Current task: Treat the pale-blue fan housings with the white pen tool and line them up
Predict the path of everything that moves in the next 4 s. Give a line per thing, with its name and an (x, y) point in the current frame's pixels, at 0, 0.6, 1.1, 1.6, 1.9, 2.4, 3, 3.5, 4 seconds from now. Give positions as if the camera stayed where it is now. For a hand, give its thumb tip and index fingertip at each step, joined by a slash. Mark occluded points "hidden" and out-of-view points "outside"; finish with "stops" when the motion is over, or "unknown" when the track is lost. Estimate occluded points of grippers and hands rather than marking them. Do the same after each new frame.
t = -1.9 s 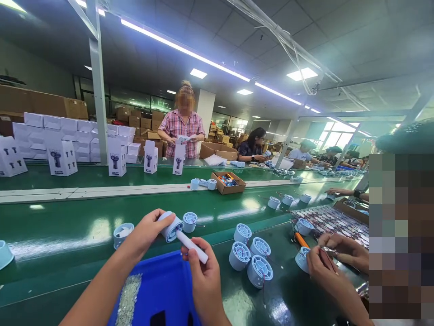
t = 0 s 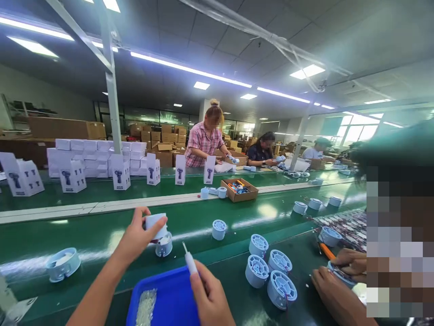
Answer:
white pen tool: (191, 264) (174, 306) (170, 317) (186, 293) (205, 300) (206, 295) (206, 298) (192, 308) (203, 263)
pale-blue fan housing: (156, 225) (168, 248) (153, 253) stops
pale-blue fan housing: (163, 244) (162, 232) (161, 223) (151, 220) (150, 220) (152, 221) (152, 223) (161, 227) (183, 238)
left hand: (166, 221)/(154, 219) (171, 250)/(173, 246) (163, 217)/(161, 220) (153, 209)/(152, 213) (151, 208)/(149, 213) (151, 209)/(149, 214) (152, 208)/(149, 215) (162, 213)/(158, 220) (182, 223)/(179, 230)
right hand: (194, 272)/(186, 263) (174, 297)/(172, 302) (166, 310)/(169, 314) (182, 291)/(186, 302) (197, 279)/(210, 299) (197, 281)/(211, 298) (197, 278)/(210, 301) (179, 296)/(190, 314) (204, 265)/(203, 260)

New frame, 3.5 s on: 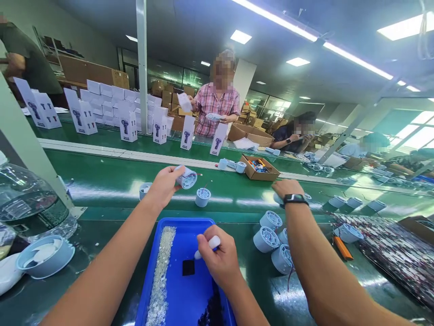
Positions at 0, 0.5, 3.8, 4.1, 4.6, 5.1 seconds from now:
white pen tool: (208, 246) (222, 217) (208, 219) (203, 228) (192, 243) (193, 242)
pale-blue fan housing: (186, 177) (208, 192) (185, 192) stops
pale-blue fan housing: (145, 190) (145, 190) (170, 165) (167, 169) (165, 173) (164, 173)
left hand: (189, 166)/(182, 172) (206, 179)/(200, 185) (170, 160)/(165, 165) (170, 167)/(164, 171) stops
right hand: (198, 235)/(206, 249) (224, 218)/(222, 214) (212, 219)/(212, 219) (206, 224)/(201, 227) (190, 236)/(189, 243) (191, 237)/(191, 244)

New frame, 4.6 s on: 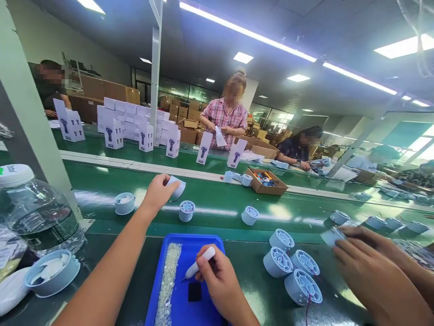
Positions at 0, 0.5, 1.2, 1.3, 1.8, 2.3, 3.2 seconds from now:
white pen tool: (200, 263) (202, 261) (228, 261) (230, 261) (230, 259) (218, 263) (231, 232)
pale-blue fan housing: (176, 187) (177, 187) (178, 186) (180, 187) (179, 186) (179, 185) (202, 199)
left hand: (179, 182)/(171, 186) (179, 182)/(172, 186) (184, 180)/(176, 184) (184, 180)/(176, 184) (184, 180)/(174, 184) (187, 177)/(176, 181) (210, 192)/(202, 194)
right hand: (199, 254)/(197, 262) (200, 255)/(199, 263) (222, 246)/(231, 265) (223, 246)/(233, 266) (224, 246)/(234, 265) (209, 255)/(218, 272) (234, 232)/(233, 230)

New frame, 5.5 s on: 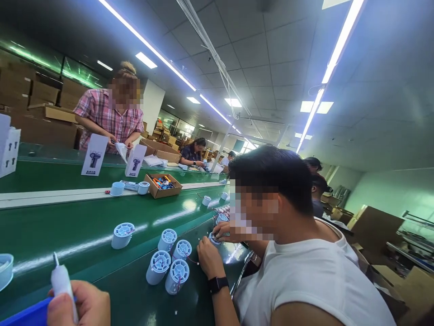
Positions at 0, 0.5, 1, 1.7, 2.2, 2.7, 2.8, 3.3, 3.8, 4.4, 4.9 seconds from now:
white pen tool: (62, 288) (53, 285) (35, 323) outside outside outside outside outside outside outside outside
pale-blue fan housing: (5, 271) (5, 271) outside outside outside outside outside outside outside outside outside
right hand: (169, 244)/(165, 251) (184, 242)/(186, 246) outside outside outside outside outside outside outside outside outside

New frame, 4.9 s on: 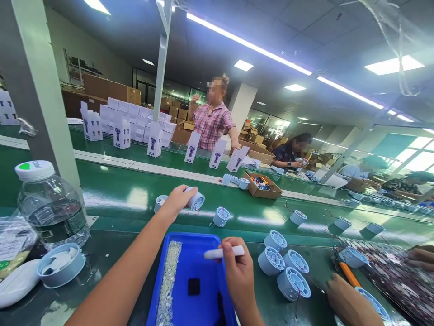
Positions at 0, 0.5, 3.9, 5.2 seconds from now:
white pen tool: (224, 253) (233, 236) (212, 241) (216, 256)
pale-blue fan housing: (195, 199) (211, 209) stops
pale-blue fan housing: (161, 204) (161, 204) hidden (183, 186)
left hand: (200, 187)/(194, 194) (215, 197)/(206, 203) unknown
right hand: (227, 242)/(222, 253) (235, 234)/(231, 230) (217, 237)/(212, 241) (213, 248)/(216, 260)

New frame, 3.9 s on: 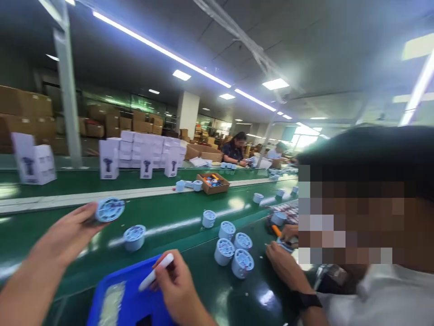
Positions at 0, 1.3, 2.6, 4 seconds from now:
white pen tool: (156, 272) (163, 287) (176, 286) (164, 305)
right hand: (159, 265)/(158, 271) (159, 279)/(164, 291) (170, 266)/(180, 284) (154, 291)/(167, 310)

